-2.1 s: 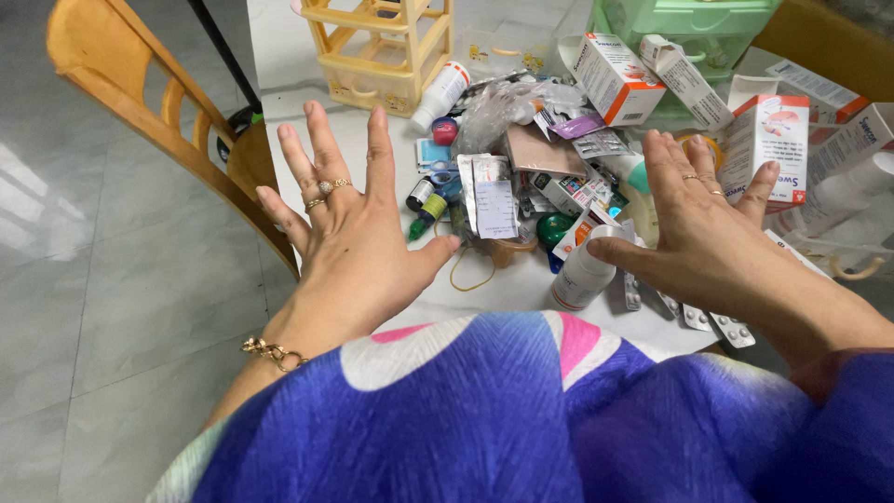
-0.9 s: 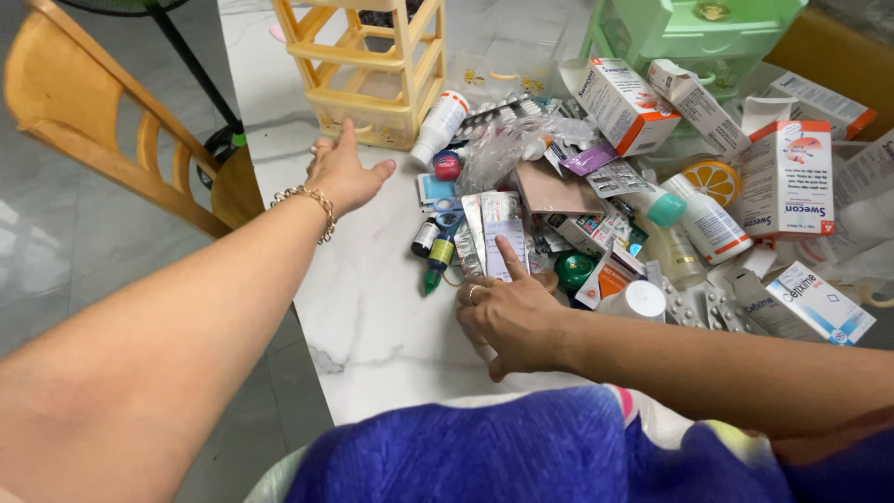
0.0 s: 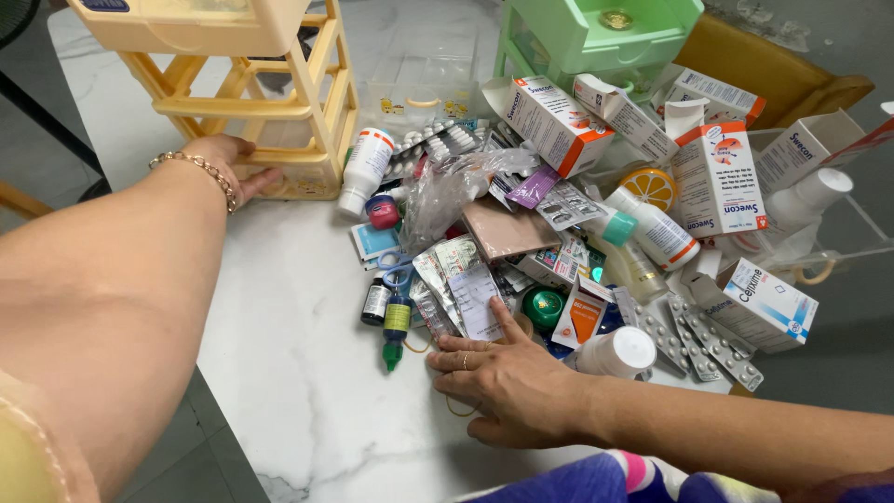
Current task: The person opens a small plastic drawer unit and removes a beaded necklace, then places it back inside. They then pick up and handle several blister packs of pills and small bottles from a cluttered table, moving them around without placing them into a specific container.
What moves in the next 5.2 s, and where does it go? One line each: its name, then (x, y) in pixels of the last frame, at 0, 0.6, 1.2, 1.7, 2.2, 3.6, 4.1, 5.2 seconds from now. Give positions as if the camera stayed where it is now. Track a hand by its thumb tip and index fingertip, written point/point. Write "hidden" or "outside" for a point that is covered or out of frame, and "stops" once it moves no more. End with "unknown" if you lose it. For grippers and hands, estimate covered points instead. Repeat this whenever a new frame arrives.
yellow plastic drawer unit: (237, 77) (181, 173) (302, 420) hidden (294, 484) (316, 369) stops
green beaded necklace cord: hidden hidden (273, 287) (273, 287) (273, 287) (268, 242) (201, 222) (345, 174)
left hand: (246, 146)/(253, 150) (227, 236)/(220, 237) (333, 458)/(252, 441) (141, 497)/outside outside (227, 179)/(235, 197) (148, 155)/(171, 176) (73, 285)/(30, 284)
right hand: (487, 433)/(444, 387) (492, 446)/(446, 398) (500, 409)/(482, 380) (441, 314)/(401, 254) (422, 314)/(405, 277) (297, 222)/(284, 175) (225, 193)/(232, 196) (330, 68)/(332, 73)

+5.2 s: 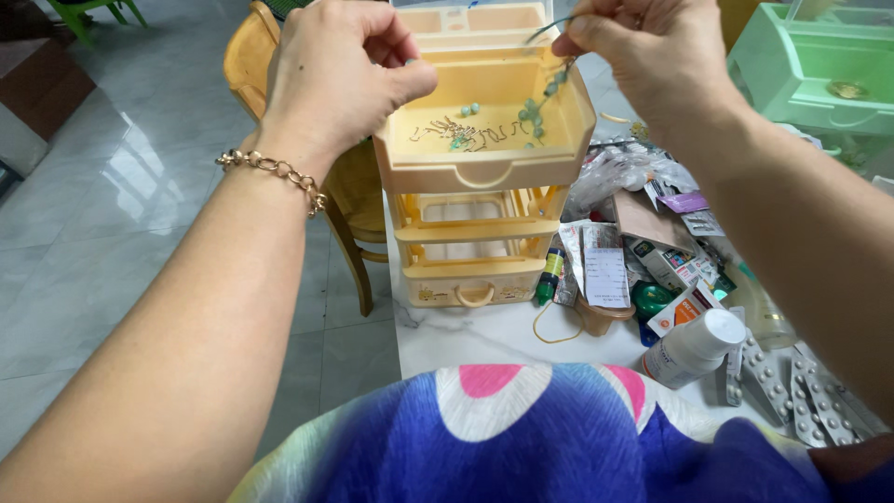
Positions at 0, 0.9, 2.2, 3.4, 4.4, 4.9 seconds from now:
green beaded necklace cord: (556, 59) (508, 98) (534, 49) (509, 64) (530, 42) (518, 78)
left hand: (426, 71)/(414, 64) (510, 69)/(493, 75) (530, 41)/(517, 45) (513, 83)/(504, 65) (415, 84)/(410, 70) (500, 90)/(495, 60)
right hand: (568, 14)/(568, 17) (518, 85)/(519, 77) (547, 43)/(552, 21) (527, 72)/(529, 59) (612, 33)/(611, 21) (537, 73)/(532, 57)

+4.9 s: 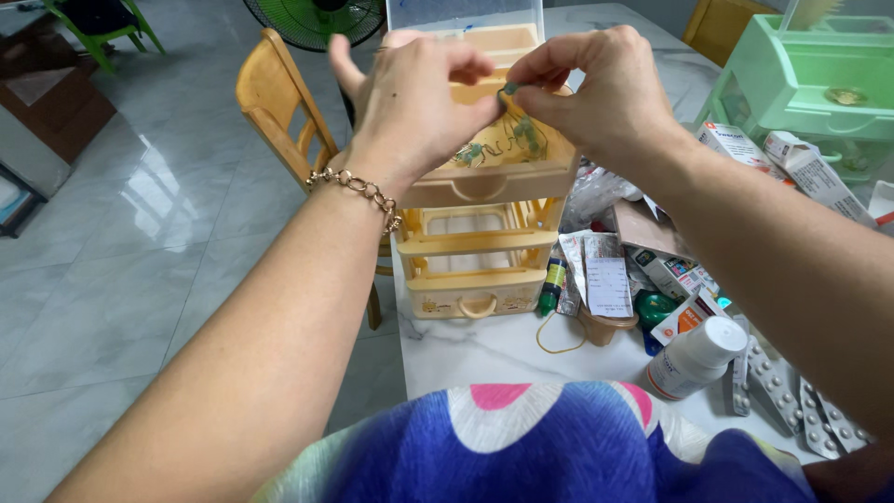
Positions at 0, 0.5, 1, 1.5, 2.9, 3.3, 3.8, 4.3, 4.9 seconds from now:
green beaded necklace cord: (510, 95) (532, 87) (599, 75) (548, 100) (628, 158) (575, 281) (568, 291) (567, 294) (515, 337)
left hand: (493, 107)/(488, 79) (492, 100)/(486, 87) (474, 121)/(466, 99) (524, 81)/(527, 58) (514, 79)/(504, 70) (578, 282)/(576, 291) (493, 322)/(491, 331) (455, 331)/(454, 330) (493, 308)/(504, 317)
right hand: (530, 90)/(525, 75) (564, 87)/(571, 80) (610, 57)/(608, 48) (542, 68)/(539, 67) (657, 120)/(650, 140) (604, 229)/(593, 242) (637, 230)/(648, 242) (648, 240)/(660, 251) (530, 338)/(528, 343)

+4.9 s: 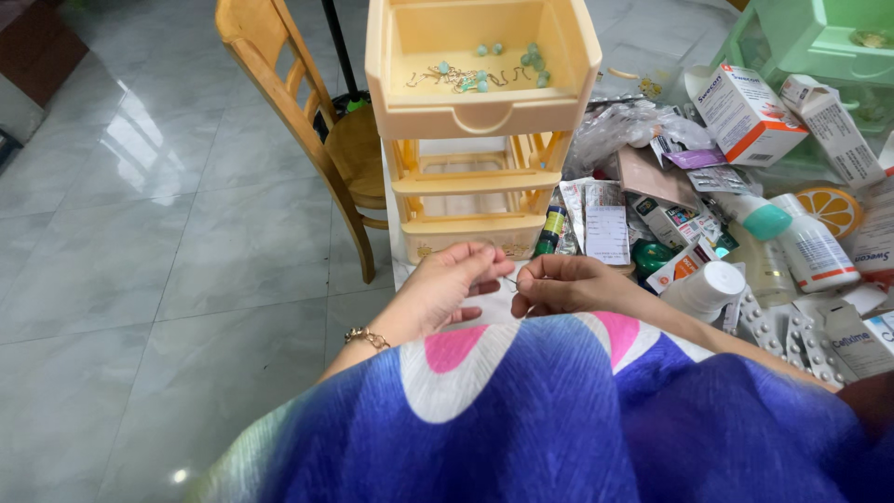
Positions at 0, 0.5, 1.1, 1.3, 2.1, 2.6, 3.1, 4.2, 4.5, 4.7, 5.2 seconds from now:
green beaded necklace cord: (511, 281) (526, 249) (530, 261) (521, 255) (519, 243) (516, 258) (500, 235) (496, 236) (504, 236) (501, 242) (513, 254)
left hand: (489, 251)/(500, 261) (506, 238)/(513, 254) (523, 252)/(526, 249) (505, 255)/(502, 259) (464, 237)/(472, 247) (503, 252)/(499, 265) (496, 239)/(510, 249) (502, 237)/(499, 236) (512, 239)/(505, 237) (508, 251)/(502, 247) (511, 255)/(510, 248)
right hand: (526, 282)/(524, 287) (537, 235)/(537, 243) (532, 240)/(534, 247) (533, 240)/(534, 241) (570, 210)/(562, 229) (530, 227)/(526, 242) (520, 248)/(514, 260) (522, 245)/(521, 260) (524, 244)/(527, 253) (528, 250)/(539, 254) (525, 247)/(518, 257)

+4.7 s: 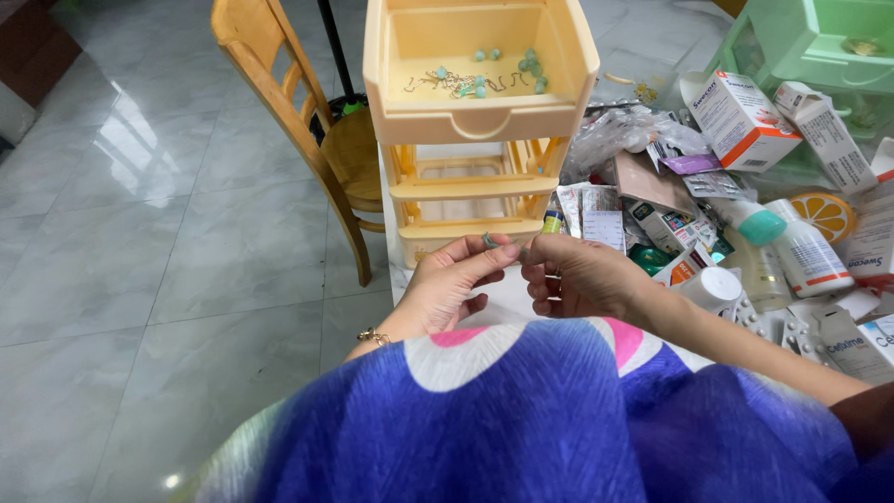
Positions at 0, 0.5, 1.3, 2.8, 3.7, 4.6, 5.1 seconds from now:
yellow plastic drawer unit: (476, 129) (476, 129) (476, 129) (476, 129) (476, 129) (476, 129) (446, 127)
green beaded necklace cord: (500, 246) (511, 258) (485, 272) (499, 40) (559, 197) hidden hidden
left hand: (506, 255)/(500, 251) (510, 260)/(509, 252) (407, 309)/(401, 307) (430, 22)/(404, 44) (495, 85)/(495, 77) (473, 276)/(453, 280) (418, 211)/(378, 175)
right hand: (527, 254)/(537, 258) (524, 251)/(517, 261) (504, 276)/(498, 267) (516, 45)/(529, 45) (568, 206)/(563, 223) (547, 321)/(548, 307) (510, 243)/(505, 189)

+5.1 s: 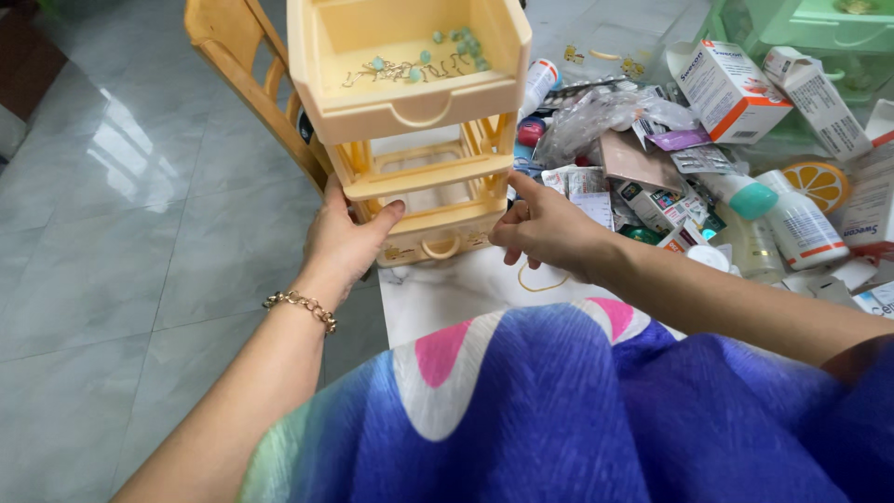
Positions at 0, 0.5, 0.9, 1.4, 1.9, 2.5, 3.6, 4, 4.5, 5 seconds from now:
clear plastic bag: (594, 116) (594, 116) (642, 108) (642, 25) (679, 36) (682, 171) (728, 158) (794, 109) outside outside
black battery: hidden hidden hidden hidden hidden (645, 155) (486, 251) (506, 247) (541, 216) (528, 254)
left hand: (400, 209)/(359, 173) (491, 278)/(475, 264) (613, 153)/(631, 128) (596, 9)/outside (667, 67)/(642, 35) (595, 150)/(622, 174) (483, 258)/(491, 259) (496, 234)/(511, 241) (536, 235)/(531, 200) (560, 273)/(530, 267)
right hand: (495, 236)/(489, 180) (636, 187)/(623, 179) (731, 194)/(719, 188) (708, 126)/(696, 117) (741, 95)/(724, 105) (684, 125)/(683, 157) (813, 88)/(765, 83) (879, 103)/(849, 116) outside outside

